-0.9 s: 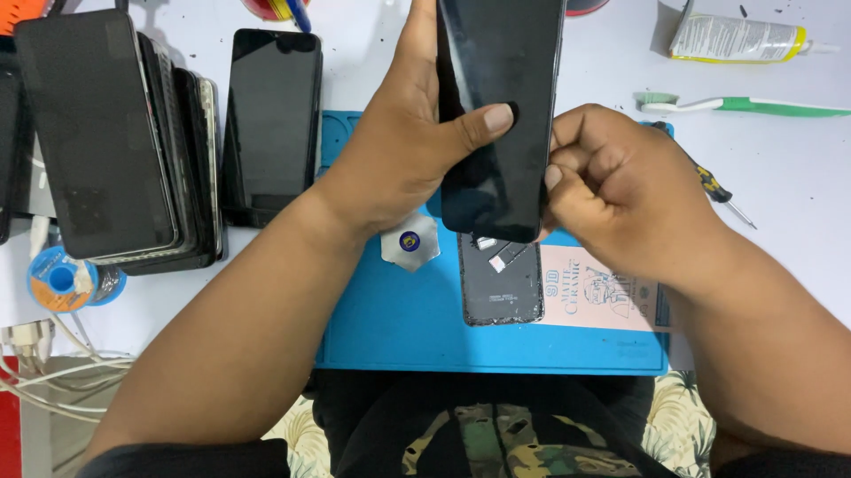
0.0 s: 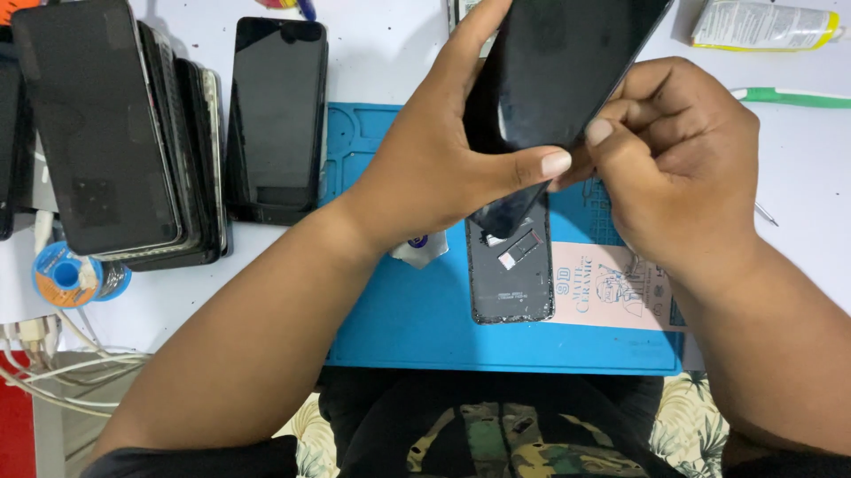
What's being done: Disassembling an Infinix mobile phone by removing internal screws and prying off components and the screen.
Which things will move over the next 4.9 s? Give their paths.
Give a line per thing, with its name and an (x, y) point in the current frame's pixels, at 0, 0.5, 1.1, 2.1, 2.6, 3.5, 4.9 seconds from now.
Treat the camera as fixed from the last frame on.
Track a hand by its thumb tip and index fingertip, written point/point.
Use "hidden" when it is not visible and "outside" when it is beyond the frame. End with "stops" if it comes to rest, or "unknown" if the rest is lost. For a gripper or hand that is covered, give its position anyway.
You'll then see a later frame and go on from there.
Infinix phone body with screen and battery: (558, 82) (560, 99) (562, 125) (571, 177) (455, 68) (450, 77) (437, 116)
black phone midframe housing: hidden hidden hidden hidden (470, 52) (465, 85) (525, 76)
left hand: (568, 159)/outside (558, 187)/(537, 5) (541, 213)/(560, 37) (520, 246)/(575, 93) (472, 58)/outside (474, 88)/outside (432, 51)/outside
right hand: (597, 117)/(612, 111) (641, 84)/(670, 23) (671, 110)/(645, 39) (681, 117)/(641, 102) (590, 154)/(569, 137) (556, 209)/(564, 131) (549, 237)/(517, 99)

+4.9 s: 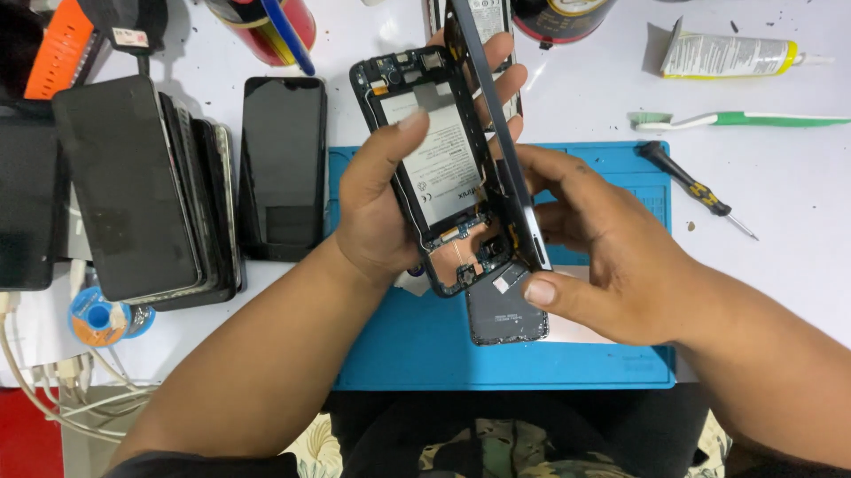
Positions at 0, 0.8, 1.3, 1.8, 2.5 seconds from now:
Infinix phone body with screen and battery: (431, 166) (432, 175) (439, 164) (446, 157) (450, 156)
black phone midframe housing: (503, 139) (542, 175) (555, 167) (566, 164) (570, 159)
left hand: (421, 118)/(476, 45) (416, 123)/(480, 85) (416, 120)/(495, 63) (375, 96)/(506, 69) (384, 99)/(501, 70)
right hand: (530, 282)/(499, 153) (582, 189)/(520, 159) (576, 167)/(533, 151) (591, 161)/(552, 142) (599, 148)/(564, 141)

